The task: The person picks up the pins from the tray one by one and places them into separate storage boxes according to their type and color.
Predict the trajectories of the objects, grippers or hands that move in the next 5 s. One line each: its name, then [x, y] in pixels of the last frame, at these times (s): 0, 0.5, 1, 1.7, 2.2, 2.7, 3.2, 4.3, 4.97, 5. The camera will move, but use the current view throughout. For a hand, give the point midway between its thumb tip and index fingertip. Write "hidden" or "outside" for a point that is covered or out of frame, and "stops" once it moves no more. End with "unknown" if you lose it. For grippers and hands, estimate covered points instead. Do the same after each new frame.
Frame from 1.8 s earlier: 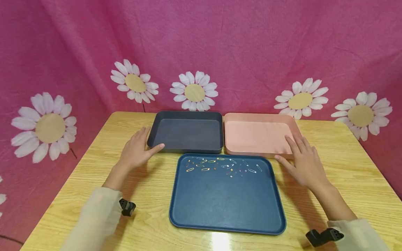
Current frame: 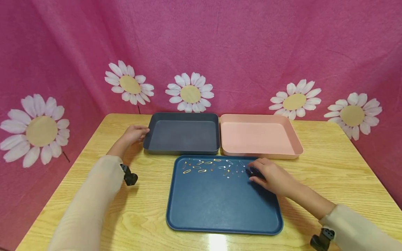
silver safety pin: hidden hidden hidden hidden [244, 172] [240, 163] [230, 154] [213, 131] [204, 124] [204, 124]
right hand: [249, 170] [248, 170] [249, 168] [250, 172] [247, 171] [242, 162] [234, 153] [217, 130] [209, 124] [208, 123]

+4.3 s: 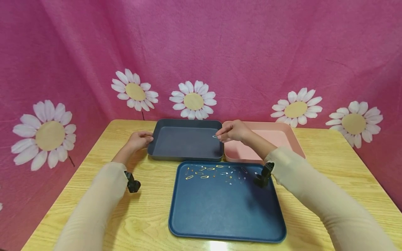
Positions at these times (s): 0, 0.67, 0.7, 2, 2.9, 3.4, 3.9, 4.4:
silver safety pin: [215, 137] [207, 130] [207, 130] [198, 131] stops
right hand: [219, 136] [211, 130] [211, 129] [209, 128] [230, 156] [237, 170] [243, 174] [243, 177]

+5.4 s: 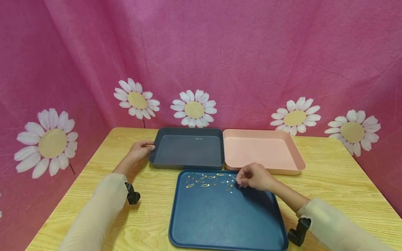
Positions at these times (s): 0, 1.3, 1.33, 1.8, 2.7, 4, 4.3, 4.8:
small silver safety pin: [237, 185] [219, 155] [219, 155] [216, 149] [208, 143] [202, 144] stops
right hand: [239, 180] [223, 155] [223, 154] [220, 149] [213, 142] [205, 138] [210, 140] [222, 155]

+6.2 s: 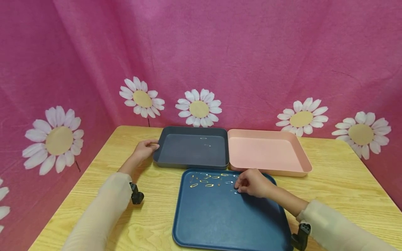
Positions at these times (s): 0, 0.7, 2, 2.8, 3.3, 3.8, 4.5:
right hand: [238, 186] [238, 189] [229, 170] [227, 178] stops

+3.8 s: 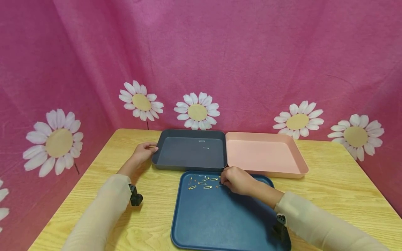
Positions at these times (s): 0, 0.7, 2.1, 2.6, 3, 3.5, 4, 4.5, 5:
silver safety pin: hidden hidden [219, 181] [217, 172] [214, 161] [212, 150] [211, 142] [211, 141] [213, 138]
right hand: [225, 181] [224, 181] [225, 180] [221, 172] [219, 161] [217, 149] [216, 141] [216, 140] [214, 137]

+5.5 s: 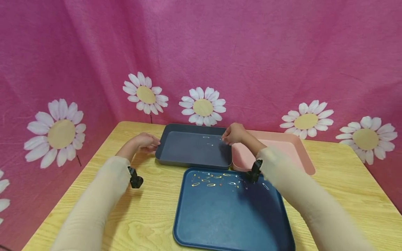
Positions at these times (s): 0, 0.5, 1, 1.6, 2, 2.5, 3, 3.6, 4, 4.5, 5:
silver safety pin: [232, 183] [232, 183] [232, 183] [231, 184] [231, 183] [229, 182] [224, 176] [218, 160] [216, 146] [209, 139] [203, 136]
right hand: [225, 140] [236, 154] [234, 176] [234, 180] [235, 182] [232, 180] [228, 174] [223, 159] [221, 146] [213, 139] [207, 136]

